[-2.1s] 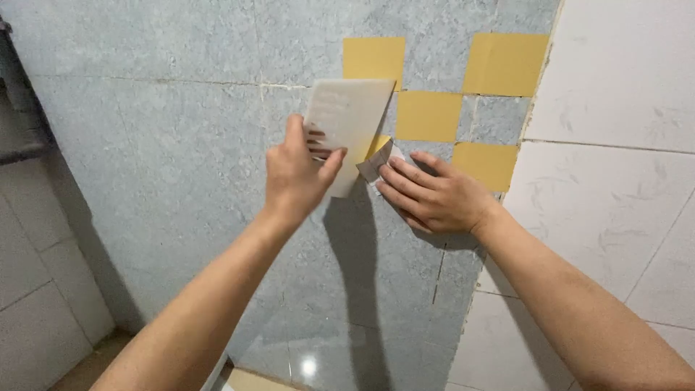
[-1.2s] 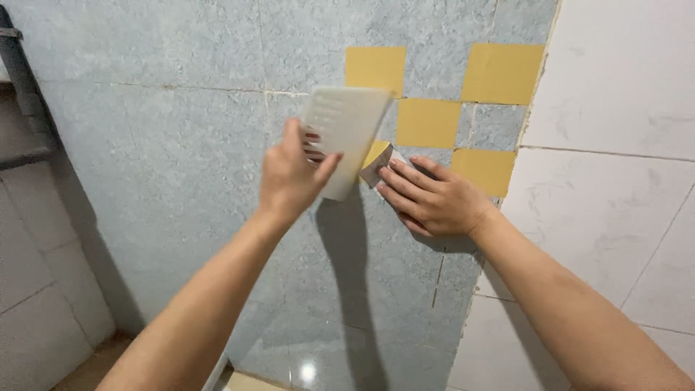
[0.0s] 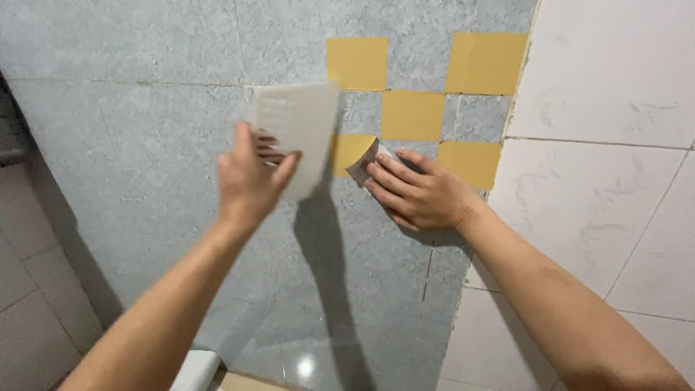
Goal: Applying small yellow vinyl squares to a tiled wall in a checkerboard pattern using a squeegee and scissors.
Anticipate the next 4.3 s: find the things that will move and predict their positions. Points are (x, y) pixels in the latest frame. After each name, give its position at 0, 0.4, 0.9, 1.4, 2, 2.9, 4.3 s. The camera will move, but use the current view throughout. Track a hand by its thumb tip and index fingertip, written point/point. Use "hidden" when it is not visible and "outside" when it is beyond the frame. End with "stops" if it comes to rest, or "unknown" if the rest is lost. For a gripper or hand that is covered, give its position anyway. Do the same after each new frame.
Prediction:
white plastic squeegee: (294, 134) (289, 132) (321, 149) (323, 152) (324, 159) (328, 159) (324, 145)
yellow vinyl square: (350, 153) (350, 153) (355, 151) (359, 152) (362, 153) (365, 154) (358, 153)
left hand: (294, 154)/(262, 140) (290, 154)/(255, 138) (314, 168)/(285, 150) (317, 173)/(287, 157) (324, 179)/(290, 164) (336, 177)/(300, 164) (319, 166)/(288, 148)

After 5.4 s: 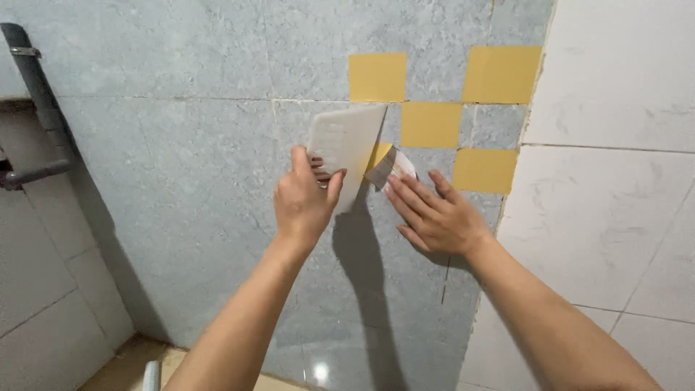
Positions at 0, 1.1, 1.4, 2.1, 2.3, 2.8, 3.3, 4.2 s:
white plastic squeegee: (344, 152) (353, 161) (356, 168) (356, 168) (348, 159) (358, 160) (348, 196) (356, 170)
left hand: (342, 175)/(313, 163) (346, 181)/(321, 170) (353, 188)/(324, 175) (352, 188)/(325, 177) (346, 182)/(322, 169) (353, 183)/(326, 166) (346, 217)/(319, 206) (356, 196)/(328, 185)

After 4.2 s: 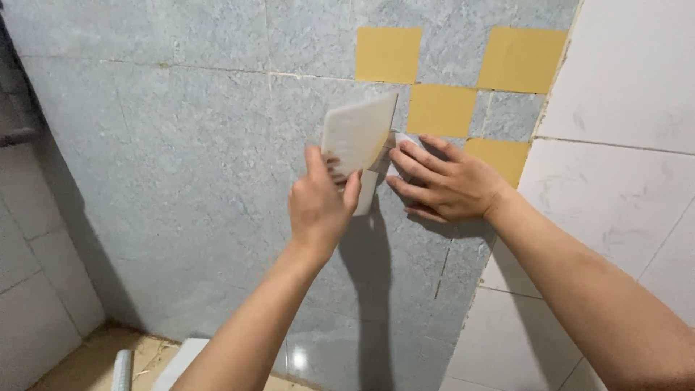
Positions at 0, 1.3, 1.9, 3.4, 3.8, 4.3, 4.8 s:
white plastic squeegee: (358, 147) (361, 141) (362, 140) (366, 121) (374, 117) (368, 134) (373, 136)
left hand: (357, 175)/(328, 161) (361, 168)/(334, 152) (356, 162)/(329, 143) (370, 144)/(334, 123) (374, 138)/(343, 116) (367, 156)/(337, 135) (360, 158)/(330, 128)

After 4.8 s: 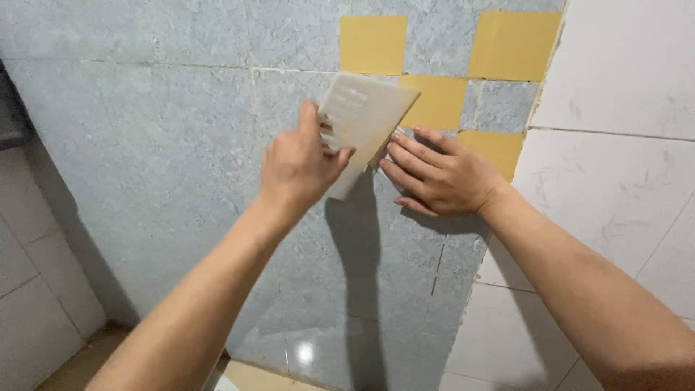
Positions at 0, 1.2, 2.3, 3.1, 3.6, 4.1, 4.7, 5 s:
white plastic squeegee: (362, 128) (357, 139) (367, 126) (358, 137) (355, 137) (371, 146) (299, 116) (291, 119)
white backing paper: (393, 142) (398, 142) (400, 159) (403, 159) hidden hidden hidden hidden
left hand: (349, 151)/(317, 121) (351, 161)/(316, 137) (365, 147)/(328, 125) (355, 158)/(319, 139) (357, 155)/(317, 139) (366, 168)/(329, 149) (304, 130)/(260, 116) (301, 135)/(256, 124)
right hand: (393, 197)/(387, 159) (393, 197)/(388, 160) (395, 198)/(387, 166) (392, 200)/(391, 167) (390, 200)/(397, 173) (391, 200)/(402, 174) (392, 199)/(396, 172) (395, 200)/(391, 170)

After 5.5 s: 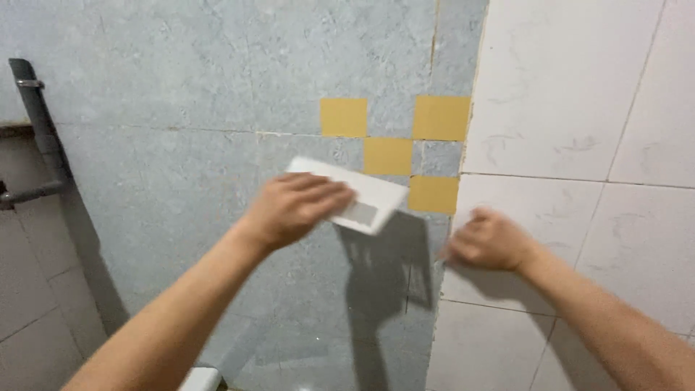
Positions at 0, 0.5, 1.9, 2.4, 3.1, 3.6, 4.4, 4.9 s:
white plastic squeegee: (343, 195) (379, 207) (401, 203) (399, 209) (405, 225) (423, 206) (420, 215) (420, 209)
white backing paper: hidden hidden (428, 270) (427, 277) (435, 294) (449, 275) stops
left hand: (339, 199)/(347, 195) (369, 218)/(393, 204) (393, 219)/(410, 191) (386, 226)/(409, 197) (394, 239)/(413, 213) (405, 218)/(432, 193) (406, 227)/(424, 201) (401, 219)/(423, 195)
right hand: (443, 250)/(467, 248) (438, 268)/(439, 213) (434, 225)/(422, 188) (432, 231)/(420, 197) (438, 248)/(426, 213) (458, 230)/(445, 194) (454, 239)/(441, 204) (451, 231)/(440, 199)

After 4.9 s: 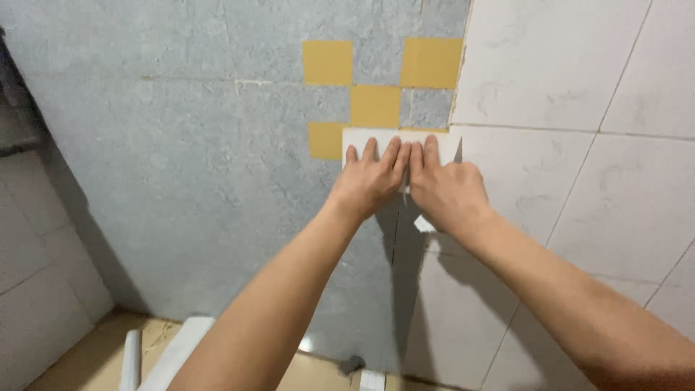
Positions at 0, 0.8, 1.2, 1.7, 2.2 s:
white plastic squeegee: (402, 156) (400, 157) (395, 153) (362, 186) (232, 281)
white backing paper: (425, 225) (424, 224) (422, 220) (384, 245) (267, 316)
left hand: (383, 167)/(405, 142) (383, 170)/(404, 144) (381, 165)/(400, 137) (333, 189)/(355, 175) (143, 312)/(154, 310)
right hand: (431, 178)/(422, 145) (430, 174)/(422, 148) (426, 170)/(415, 138) (387, 197)/(383, 180) (269, 284)/(282, 290)

